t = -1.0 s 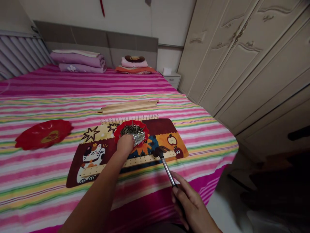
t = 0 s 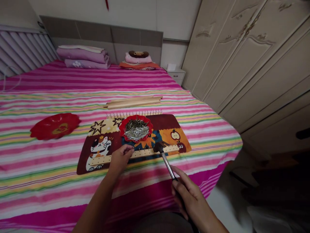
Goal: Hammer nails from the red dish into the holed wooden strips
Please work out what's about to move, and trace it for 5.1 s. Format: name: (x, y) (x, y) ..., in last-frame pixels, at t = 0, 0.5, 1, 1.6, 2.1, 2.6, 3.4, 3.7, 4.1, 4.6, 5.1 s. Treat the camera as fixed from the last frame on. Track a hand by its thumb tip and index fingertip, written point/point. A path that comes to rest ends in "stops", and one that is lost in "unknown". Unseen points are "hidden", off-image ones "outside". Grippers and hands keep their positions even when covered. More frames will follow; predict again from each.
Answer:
hammer with steel shaft and black grip: (170, 172) (165, 170) (149, 167) (168, 168) (168, 168) (166, 172) (165, 173) (155, 171) (146, 169) (170, 166) (170, 167)
steel nail: hidden hidden hidden hidden (126, 131) (128, 148) (130, 150) (131, 152) (130, 153) hidden hidden
left hand: (134, 149)/(134, 149) (135, 151)/(135, 151) (134, 152)/(135, 153) (126, 135)/(129, 135) (126, 133)/(126, 134) (128, 150)/(128, 147) (131, 150)/(131, 150) (131, 151)/(131, 153) (131, 152)/(131, 156) (129, 138)/(131, 138) (131, 135)/(132, 137)
right hand: (173, 178)/(169, 166) (167, 176)/(164, 164) (152, 172)/(146, 162) (171, 174)/(168, 163) (171, 175)/(168, 164) (169, 179)/(166, 167) (168, 179)/(165, 168) (158, 178)/(153, 165) (149, 172)/(142, 161) (173, 172)/(168, 162) (173, 172)/(169, 163)

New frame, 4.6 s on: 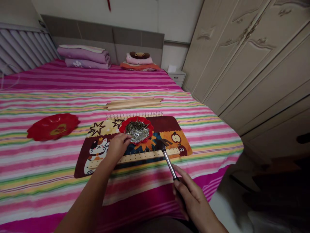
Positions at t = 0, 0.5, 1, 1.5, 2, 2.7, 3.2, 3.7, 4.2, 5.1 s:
hammer with steel shaft and black grip: (172, 171) (172, 172) (170, 175) (168, 176) (166, 176) (160, 176) (141, 174) (173, 170) (173, 169) (166, 177)
steel nail: hidden (133, 135) (119, 151) (122, 152) (124, 154) (125, 155) (124, 157) hidden hidden hidden
steel nail: hidden hidden hidden hidden hidden hidden hidden hidden (137, 135) (117, 154)
left hand: (129, 141)/(132, 140) (131, 137)/(133, 139) (116, 152)/(117, 152) (114, 167)/(116, 167) (125, 154)/(124, 153) (125, 156)/(125, 157) (124, 156)/(125, 159) (131, 139)/(133, 138) (137, 136)/(137, 135) (117, 155)/(117, 154)
right hand: (175, 177)/(170, 167) (175, 178)/(170, 167) (172, 181)/(168, 169) (170, 183)/(167, 170) (168, 182)/(165, 170) (163, 183)/(158, 169) (143, 178)/(136, 167) (175, 176)/(172, 166) (176, 176)/(172, 166) (170, 184)/(166, 171)

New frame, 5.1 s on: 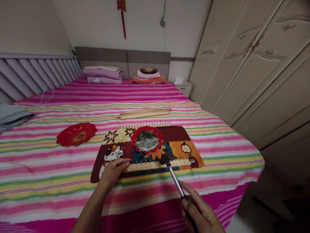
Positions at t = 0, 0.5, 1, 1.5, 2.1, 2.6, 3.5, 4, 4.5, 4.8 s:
hammer with steel shaft and black grip: (178, 186) (177, 186) (165, 184) (147, 180) (183, 179) (183, 180) (178, 187) (177, 189) (175, 189) (158, 185)
steel nail: hidden hidden hidden hidden hidden (144, 142) (124, 162) (124, 163) (125, 163) (127, 164)
left hand: (130, 162)/(130, 161) (132, 161)/(132, 160) (134, 163)/(132, 163) (133, 164)/(131, 168) (140, 147)/(143, 147) (142, 143)/(143, 146) (124, 159)/(122, 161) (125, 160)/(123, 161) (126, 162)/(124, 163) (127, 165)/(127, 164)
right hand: (183, 193)/(178, 181) (180, 193)/(175, 182) (168, 192)/(164, 178) (150, 184)/(141, 172) (187, 187)/(184, 176) (186, 187)/(182, 177) (181, 194)/(177, 181) (180, 196)/(176, 182) (177, 196)/(174, 182) (160, 190)/(154, 177)

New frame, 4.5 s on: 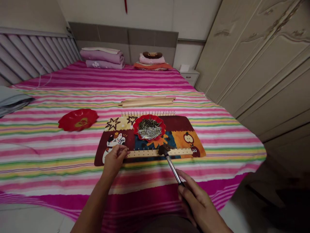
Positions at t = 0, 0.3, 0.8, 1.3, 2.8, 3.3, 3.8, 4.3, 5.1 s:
hammer with steel shaft and black grip: (177, 176) (160, 172) (144, 169) (166, 187) (180, 187) (177, 191) stops
holed wooden strip: (149, 153) (149, 153) (149, 153) (150, 153) (170, 151) stops
steel nail: hidden hidden hidden hidden (147, 128) (139, 139) (140, 149) (142, 149) (146, 149)
left hand: (128, 149)/(126, 149) (129, 151)/(129, 151) (128, 153)/(127, 155) (118, 156)/(117, 151) (147, 129)/(146, 130) (139, 140)/(138, 138) (140, 151)/(141, 149) (138, 152)/(138, 154) (147, 149)/(145, 150)
right hand: (179, 183)/(175, 169) (162, 176)/(156, 164) (145, 172)/(137, 161) (170, 197)/(162, 179) (184, 195)/(175, 179) (180, 200)/(173, 182) (180, 201)/(174, 182) (179, 201)/(174, 182) (178, 199)/(173, 181)

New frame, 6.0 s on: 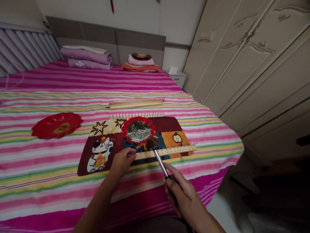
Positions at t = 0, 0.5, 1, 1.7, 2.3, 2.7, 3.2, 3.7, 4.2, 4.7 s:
hammer with steel shaft and black grip: (165, 172) (172, 171) (171, 173) (171, 178) (170, 179) (163, 176) (148, 170) (174, 172) (173, 173) (169, 176)
steel nail: hidden hidden (129, 134) (115, 149) (129, 152) (130, 154) (130, 155) hidden hidden hidden
steel nail: hidden hidden hidden hidden hidden hidden hidden hidden (134, 133) (123, 142)
left hand: (135, 153)/(135, 152) (135, 137)/(137, 139) (127, 135)/(127, 136) (114, 151)/(112, 153) (130, 152)/(129, 152) (130, 154)/(131, 155) (129, 155)/(130, 157) (134, 137)/(136, 138) (134, 134)/(134, 135) (124, 142)/(123, 142)
right hand: (167, 178)/(162, 164) (175, 177)/(172, 166) (174, 180)/(170, 169) (173, 184)/(169, 171) (172, 184)/(168, 171) (165, 181)/(161, 169) (150, 174)/(143, 164) (176, 178)/(172, 167) (176, 179)/(171, 169) (172, 184)/(168, 171)

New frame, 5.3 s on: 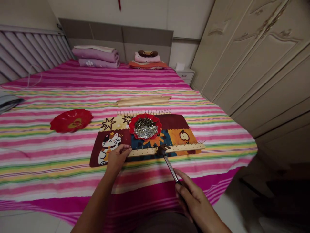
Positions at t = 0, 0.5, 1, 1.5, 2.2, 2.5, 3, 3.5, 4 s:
hammer with steel shaft and black grip: (174, 175) (161, 171) (149, 166) (180, 166) (177, 168) (179, 170) (177, 171) (176, 174) (175, 174)
steel nail: hidden hidden hidden hidden hidden (138, 129) (130, 130) (126, 142) (128, 144)
left hand: (132, 148)/(130, 148) (132, 151)/(132, 151) (132, 151)/(132, 153) (138, 133)/(139, 136) (137, 133)/(139, 134) (137, 130)/(137, 133) (132, 130)/(130, 131) (127, 145)/(126, 141) (129, 144)/(129, 144)
right hand: (175, 181)/(173, 168) (164, 175)/(159, 164) (151, 169)/(144, 160) (183, 172)/(179, 162) (181, 173)/(176, 164) (181, 175)/(177, 165) (180, 177)/(176, 166) (177, 178)/(175, 166) (177, 179)/(173, 167)

